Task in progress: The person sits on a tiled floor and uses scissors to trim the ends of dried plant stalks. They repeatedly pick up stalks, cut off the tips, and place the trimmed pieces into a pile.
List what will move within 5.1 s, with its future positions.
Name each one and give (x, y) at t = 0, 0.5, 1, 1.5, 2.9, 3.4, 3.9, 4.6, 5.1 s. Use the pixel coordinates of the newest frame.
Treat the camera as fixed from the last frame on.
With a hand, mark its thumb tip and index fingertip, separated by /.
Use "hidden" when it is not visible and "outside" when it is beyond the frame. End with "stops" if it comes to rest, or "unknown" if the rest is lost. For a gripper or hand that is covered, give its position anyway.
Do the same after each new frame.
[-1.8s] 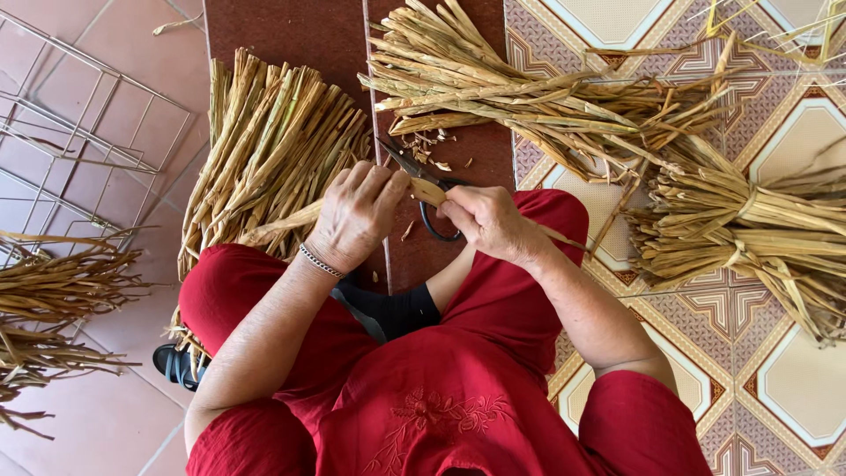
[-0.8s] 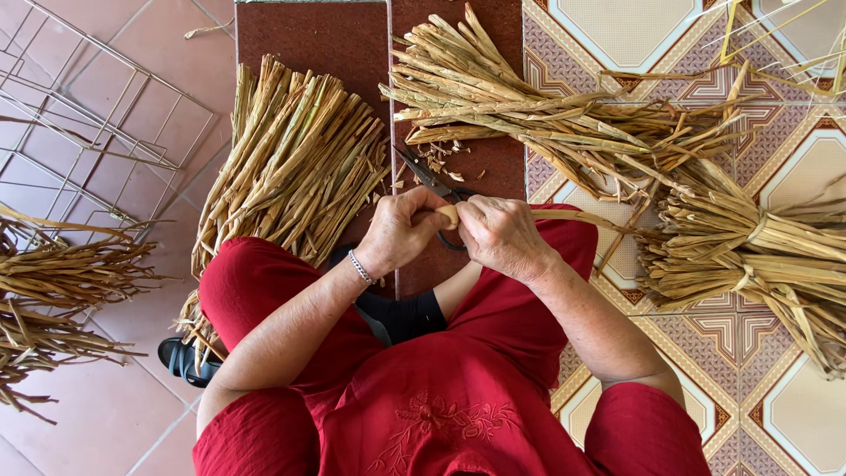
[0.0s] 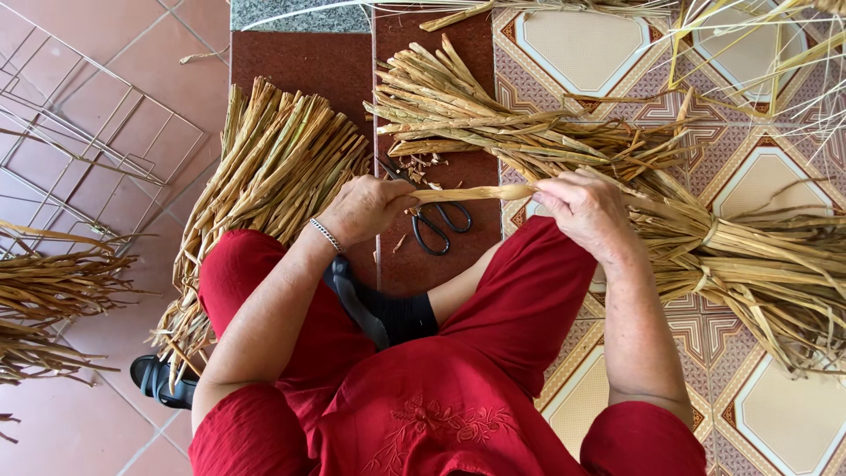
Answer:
dried plant stalk: (518, 192) (535, 227) (491, 226) (498, 232) (486, 225) (485, 223) (487, 249) (469, 243) (462, 247)
loose pile of thick dried stalks: hidden outside outside outside outside outside outside (516, 34) (516, 34)
left hand: (415, 200)/(413, 196) (452, 210)/(456, 188) (469, 85)/(474, 69) (498, 6)/outside outside (494, 17)/outside outside (499, 18)/outside outside
right hand: (535, 197)/(536, 190) (468, 214)/(469, 194) (404, 226)/(412, 216) (416, 212)/(418, 210) (408, 211)/(415, 217) (405, 203)/(408, 206) (402, 222)/(400, 219) (393, 226)/(397, 231) (393, 227)/(394, 229)

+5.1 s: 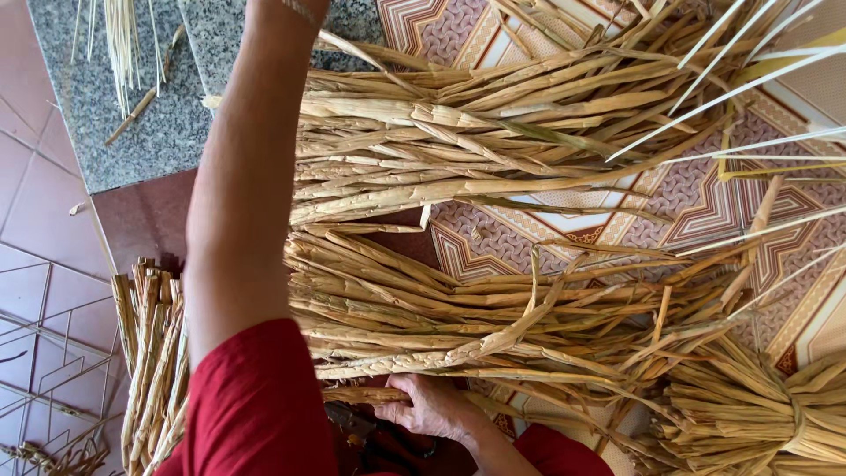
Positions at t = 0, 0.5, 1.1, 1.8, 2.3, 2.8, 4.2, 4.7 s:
dried plant stalk: (469, 403) (475, 399) (482, 395) (474, 387) (471, 386) (457, 435) hidden hidden
dried stalk with a green tip: (482, 122) (482, 122) (443, 163) (415, 155) (416, 142) stops
dried plant stalk: hidden hidden hidden hidden (471, 222) (389, 291) (284, 419) outside
left hand: (345, 32)/(338, 18) (409, 33)/(402, 19) (456, 127)/(452, 91) (405, 139)/(404, 136) (380, 234)/(375, 213) (302, 301)/(306, 300) (215, 451)/(189, 441) outside
right hand: (377, 415)/(386, 397) (375, 414)/(371, 388) (383, 391)/(392, 373) (381, 383)/(390, 376) (382, 389)/(392, 381) (386, 454)/(384, 437) (299, 401)/(269, 379) outside

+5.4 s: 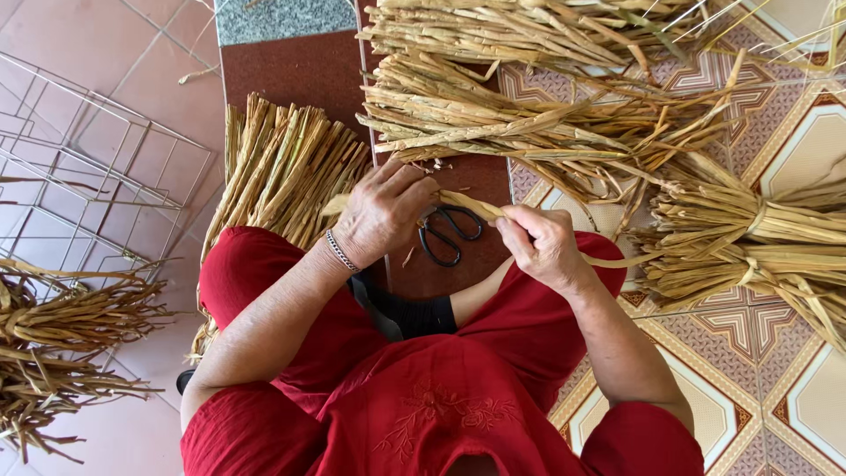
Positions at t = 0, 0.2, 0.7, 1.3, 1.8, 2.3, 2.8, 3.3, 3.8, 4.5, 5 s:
loose pile of long tapering dried stalks: (535, 130) (535, 130) (535, 130) (535, 130) (548, 173) (557, 219) (554, 229) stops
dried plant stalk: (486, 210) (511, 200) (578, 81) hidden hidden hidden hidden hidden hidden hidden hidden
dried plant stalk: hidden hidden hidden hidden hidden hidden (524, 243) (517, 254) (513, 243) (504, 268) (507, 259)
left hand: (437, 197)/(434, 189) (439, 225)/(441, 229) (433, 133)/(437, 118) (422, 46)/(424, 27) (380, 170)/(381, 159) (433, 253)/(428, 236) (416, 250)/(419, 241) (402, 247)/(407, 226) (418, 256)/(419, 255) (418, 260)/(430, 240) (444, 279)/(444, 278)
right hand: (501, 217)/(500, 216) (506, 202)/(506, 197) (641, 102)/(663, 90) (461, 146)/(489, 108) (471, 161)/(491, 138) (512, 202)/(526, 181) (498, 242)/(494, 225) (493, 260)/(491, 240) (522, 237)/(515, 235) (483, 277)/(480, 258) (509, 256)/(505, 251)

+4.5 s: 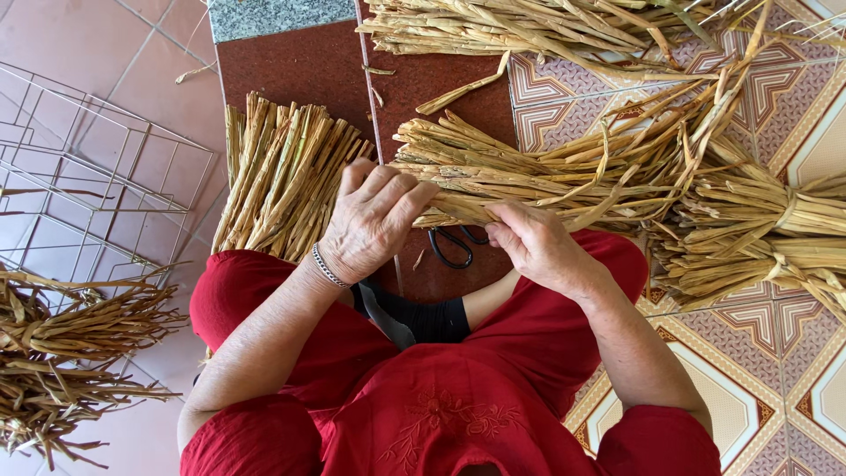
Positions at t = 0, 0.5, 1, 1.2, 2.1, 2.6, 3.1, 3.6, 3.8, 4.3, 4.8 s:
dried plant stalk: (509, 216) (513, 210) (505, 213) (501, 216) (492, 212) (500, 208) (499, 210) (496, 209) (494, 213) (474, 224) (468, 233)
left hand: (421, 209)/(432, 184) (450, 233)/(449, 233) (444, 217)/(445, 205) (460, 247)/(459, 239) (442, 210)/(452, 200) (442, 216)/(458, 165) (441, 215)/(444, 213) (449, 209)/(441, 193) (458, 229)/(456, 222) (455, 238)/(456, 215) (444, 241)/(445, 224)
right hand: (489, 230)/(485, 211) (515, 207)/(510, 201) (505, 217)/(506, 208) (503, 218)/(501, 205) (490, 219)/(494, 188) (510, 216)/(512, 197) (515, 209)/(512, 212) (492, 218)/(497, 213) (500, 213)/(500, 212) (469, 214)/(473, 218) (461, 232)/(470, 237)

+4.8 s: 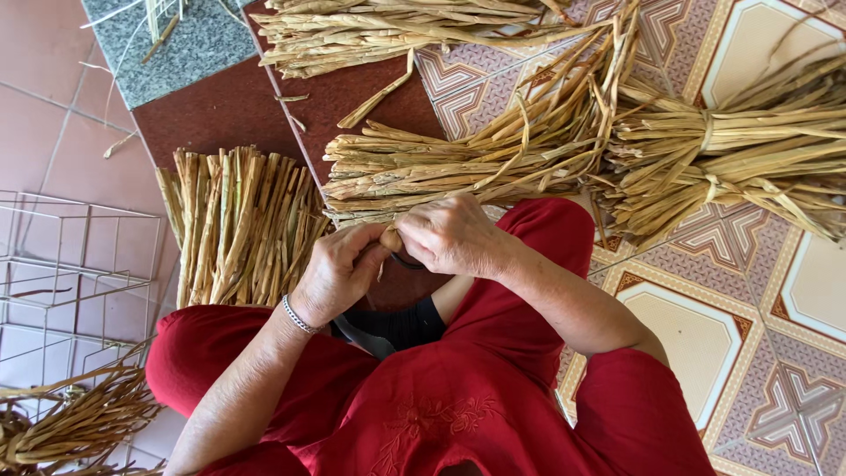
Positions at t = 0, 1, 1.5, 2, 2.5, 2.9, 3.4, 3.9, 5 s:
dried plant stalk: (410, 231) (462, 117) (521, 156) (511, 150) (526, 156) (550, 179) (581, 195) (491, 32) (469, 26)
left hand: (388, 244)/(384, 227) (403, 220)/(414, 207) (434, 255)/(436, 261) (464, 262)/(453, 224) (515, 177)/(517, 204) (512, 228)/(510, 256) (473, 288)/(485, 290) (323, 67)/(326, 69) (339, 43)/(340, 28)
right hand: (403, 232)/(413, 234) (481, 143)/(453, 132) (590, 75)/(565, 82) (543, 104)/(515, 120) (568, 82)/(543, 96) (662, 48)/(652, 62) (734, 59)/(717, 69) outside/(648, 5) (506, 60)/(498, 65)

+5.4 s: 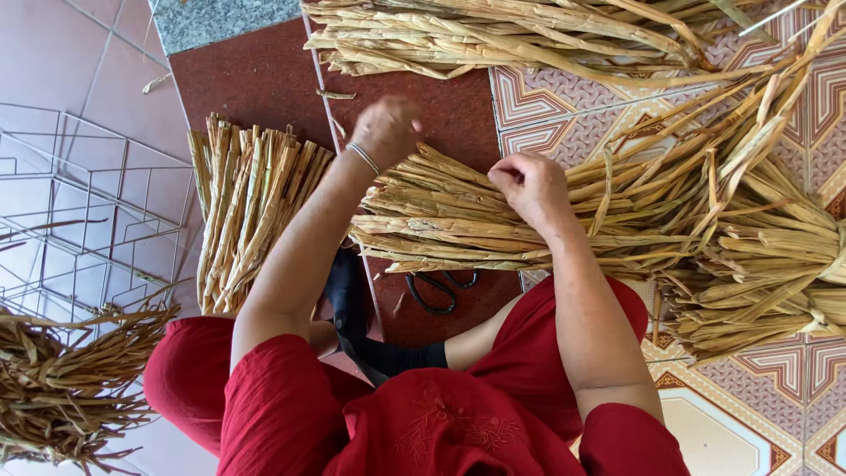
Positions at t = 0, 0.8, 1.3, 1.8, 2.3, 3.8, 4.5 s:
wide flat dried stalk: hidden (491, 216) (461, 262) (465, 255) (468, 268) (466, 259) (465, 245)
left hand: (411, 125)/(413, 126) (386, 194)/(392, 179) (371, 246)/(365, 244) (390, 248)/(396, 245) (390, 279)/(394, 256) (405, 255)/(415, 238) (395, 261)/(404, 215)
right hand: (497, 169)/(500, 166) (480, 214)/(485, 203) (450, 267)/(450, 259) (457, 255)/(456, 248) (478, 265)/(470, 272) (450, 263)/(453, 247) (476, 263)/(476, 241)

